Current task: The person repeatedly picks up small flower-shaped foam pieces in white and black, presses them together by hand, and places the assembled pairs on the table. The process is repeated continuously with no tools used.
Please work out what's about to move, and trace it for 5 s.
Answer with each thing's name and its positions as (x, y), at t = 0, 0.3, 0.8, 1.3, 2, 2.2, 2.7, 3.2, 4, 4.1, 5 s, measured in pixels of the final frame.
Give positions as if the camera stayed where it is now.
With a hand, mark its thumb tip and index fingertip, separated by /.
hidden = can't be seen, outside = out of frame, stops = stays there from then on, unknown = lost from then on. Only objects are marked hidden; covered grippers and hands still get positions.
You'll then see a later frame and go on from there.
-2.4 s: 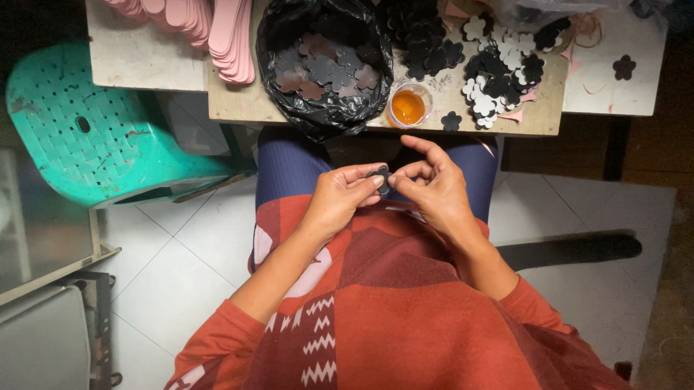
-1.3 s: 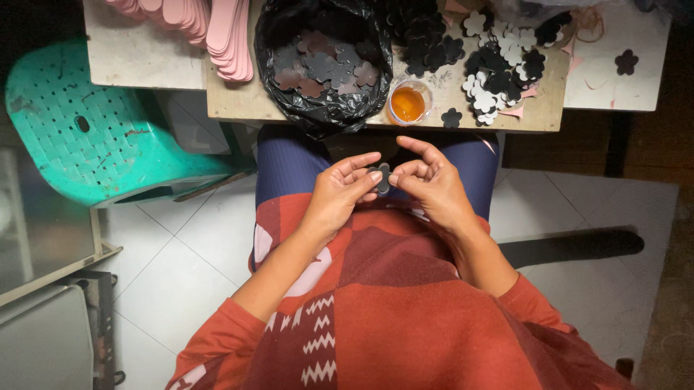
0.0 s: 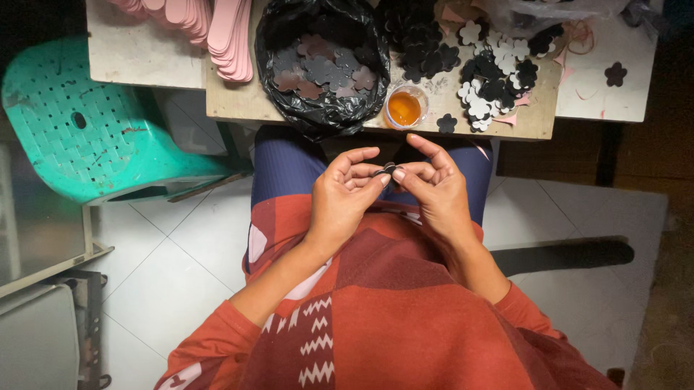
black layered foam flower: (387, 171) (386, 171) (387, 174) (384, 176) (383, 175) (383, 175) (381, 177) (432, 67) hidden hidden hidden
left hand: (384, 177)/(376, 150) (384, 179)/(376, 150) (382, 176)/(376, 152) (368, 163)/(370, 151) (376, 170)/(372, 152) (377, 169)/(374, 151) (376, 172)/(376, 157) (361, 159)/(363, 145) (376, 172)/(379, 159) (375, 174)/(378, 161) (370, 153)/(378, 147)
right hand: (400, 173)/(410, 140) (399, 170)/(410, 140) (398, 170)/(409, 139) (397, 171)/(409, 139) (393, 179)/(402, 143) (391, 181)/(402, 143) (388, 181)/(401, 139) (445, 76)/(471, 31) (480, 112)/(523, 70) (480, 113)/(522, 69) (412, 171)/(413, 140)

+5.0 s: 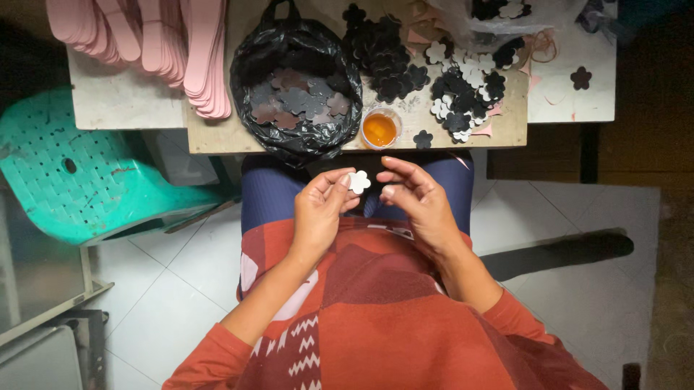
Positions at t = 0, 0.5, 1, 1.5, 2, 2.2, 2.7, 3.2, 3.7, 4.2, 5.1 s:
black-and-white foam flower: (359, 182) (355, 184) (356, 186) (356, 188) (355, 189) (357, 191) (358, 195) (352, 195) (346, 189) (318, 134) (361, 168)
brown foam flower: (266, 113) (266, 113) (266, 113) (266, 113) (266, 113) (266, 113) (266, 113) (263, 113) (265, 106) (335, 159) (348, 179)
left hand: (346, 178)/(354, 171) (344, 181)/(348, 165) (345, 183)/(349, 163) (345, 184)/(348, 164) (343, 184)/(344, 165) (346, 187)/(348, 167) (323, 156)/(328, 157) (262, 114)/(242, 100) (248, 99)/(242, 99) (320, 168)/(310, 136) (326, 178)/(337, 166)
right hand: (387, 193)/(386, 162) (386, 194)/(372, 185) (370, 202)/(360, 186) (371, 202)/(362, 192) (447, 199)/(442, 173) (389, 203)/(402, 171) (376, 199)/(382, 170) (368, 200)/(378, 162) (360, 193)/(373, 153) (339, 143)/(365, 95) (380, 164)/(399, 110)

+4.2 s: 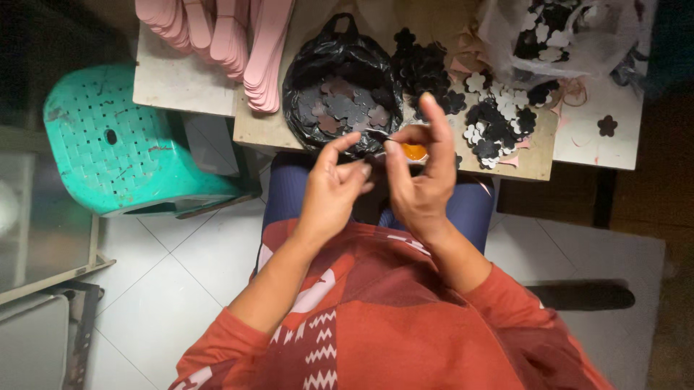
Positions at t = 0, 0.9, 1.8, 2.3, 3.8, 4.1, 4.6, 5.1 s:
black-and-white foam flower: (378, 134) (405, 174) (393, 202) (391, 201) stops
brown foam flower: (372, 165) (382, 185) (386, 195) (389, 196) hidden hidden hidden hidden
left hand: (367, 168)/(361, 138) (370, 178)/(381, 169) (371, 179)/(390, 174) (375, 183)/(392, 175) (390, 197)/(384, 169) stops
right hand: (394, 146)/(431, 105) (425, 172)/(448, 126) (413, 199)/(428, 154) (409, 197)/(427, 153) (405, 200)/(420, 161) stops

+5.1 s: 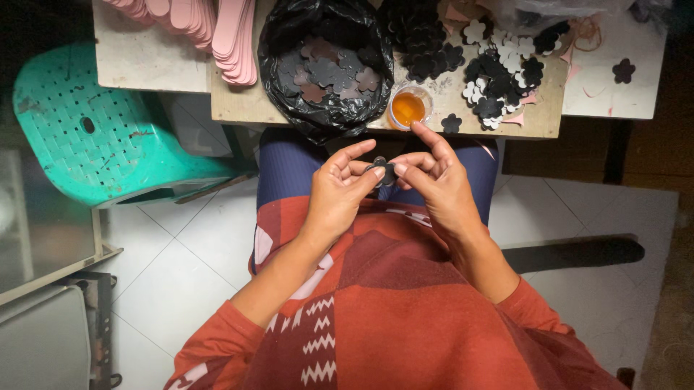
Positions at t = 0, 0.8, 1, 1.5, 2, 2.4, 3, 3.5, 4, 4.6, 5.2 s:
black-and-white foam flower: (383, 170) (389, 168) (387, 168) (394, 170) (442, 62) hidden hidden hidden hidden hidden hidden
black-and-white foam flower: hidden hidden hidden hidden hidden hidden (511, 114) (396, 168) (395, 176) (384, 173) (372, 163)
left hand: (379, 171)/(373, 143) (371, 162)/(367, 140) (383, 172)/(376, 145) (392, 177)/(386, 147) (381, 168)/(377, 143) (379, 164)/(378, 141) (388, 168)/(387, 147) (390, 165)/(390, 160) (382, 169)/(386, 172) (380, 168)/(379, 155) (369, 162)/(367, 139)
right hand: (401, 169)/(414, 126) (405, 164)/(424, 124) (401, 168)/(417, 127) (404, 172)/(418, 130) (461, 58)/(498, 17) (522, 89)/(567, 55) (493, 107)/(539, 63) (415, 162)/(429, 123) (394, 184)/(426, 117) (398, 136)/(416, 109) (402, 137)/(422, 114)

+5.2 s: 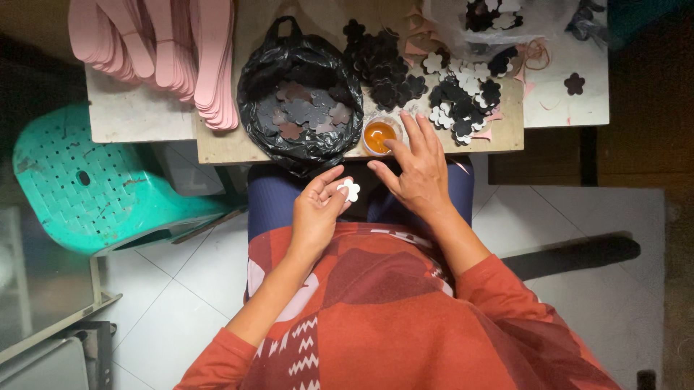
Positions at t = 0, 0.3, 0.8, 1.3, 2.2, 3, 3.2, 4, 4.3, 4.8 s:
black-and-white foam flower: (349, 190) (349, 188) (349, 187) (352, 184) (368, 188) (365, 189) (364, 191) (355, 183) stops
left hand: (346, 189)/(343, 168) (345, 189)/(343, 168) (344, 186)/(342, 167) (346, 185)/(343, 165) (357, 189)/(356, 163) (352, 185)/(350, 160) (352, 185)/(351, 161) (305, 119)/(291, 94) (298, 115)/(289, 101) (299, 111)/(291, 108)
right hand: (372, 164)/(388, 142) (374, 168)/(392, 150) (381, 164)/(393, 146) (379, 180)/(399, 174) (383, 196)/(375, 187) (391, 191)/(396, 164) (378, 194)/(386, 161) (370, 187)/(380, 156) stops

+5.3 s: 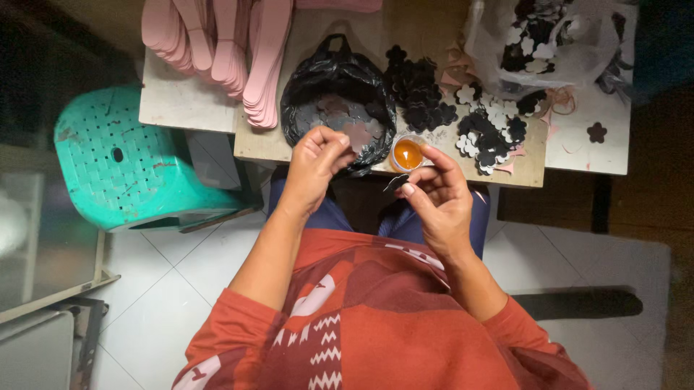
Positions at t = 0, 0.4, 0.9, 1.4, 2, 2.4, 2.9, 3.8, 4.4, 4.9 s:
black-and-white foam flower: (396, 182) (426, 153) (401, 205) (396, 207) (394, 207) (396, 207) (396, 203) (399, 201) (401, 205) (404, 211)
brown foam flower: (356, 138) (381, 185) (385, 200) (390, 201) hidden hidden hidden hidden hidden hidden
left hand: (343, 139)/(342, 143) (368, 182)/(365, 185) (382, 188)/(388, 168) (376, 186)/(388, 167) (380, 189)/(389, 172) (389, 199)/(390, 173) (390, 199)/(385, 169) (394, 202)/(384, 170) (397, 205)/(389, 175) (397, 208)/(389, 181)
right hand: (406, 189)/(425, 149) (435, 162)/(462, 124) (415, 209)/(428, 162) (412, 212)/(427, 162) (409, 210)/(424, 161) (409, 210)/(424, 160) (409, 208)/(429, 161) (417, 200)/(425, 165) (407, 211)/(421, 171) (408, 217)/(424, 175)

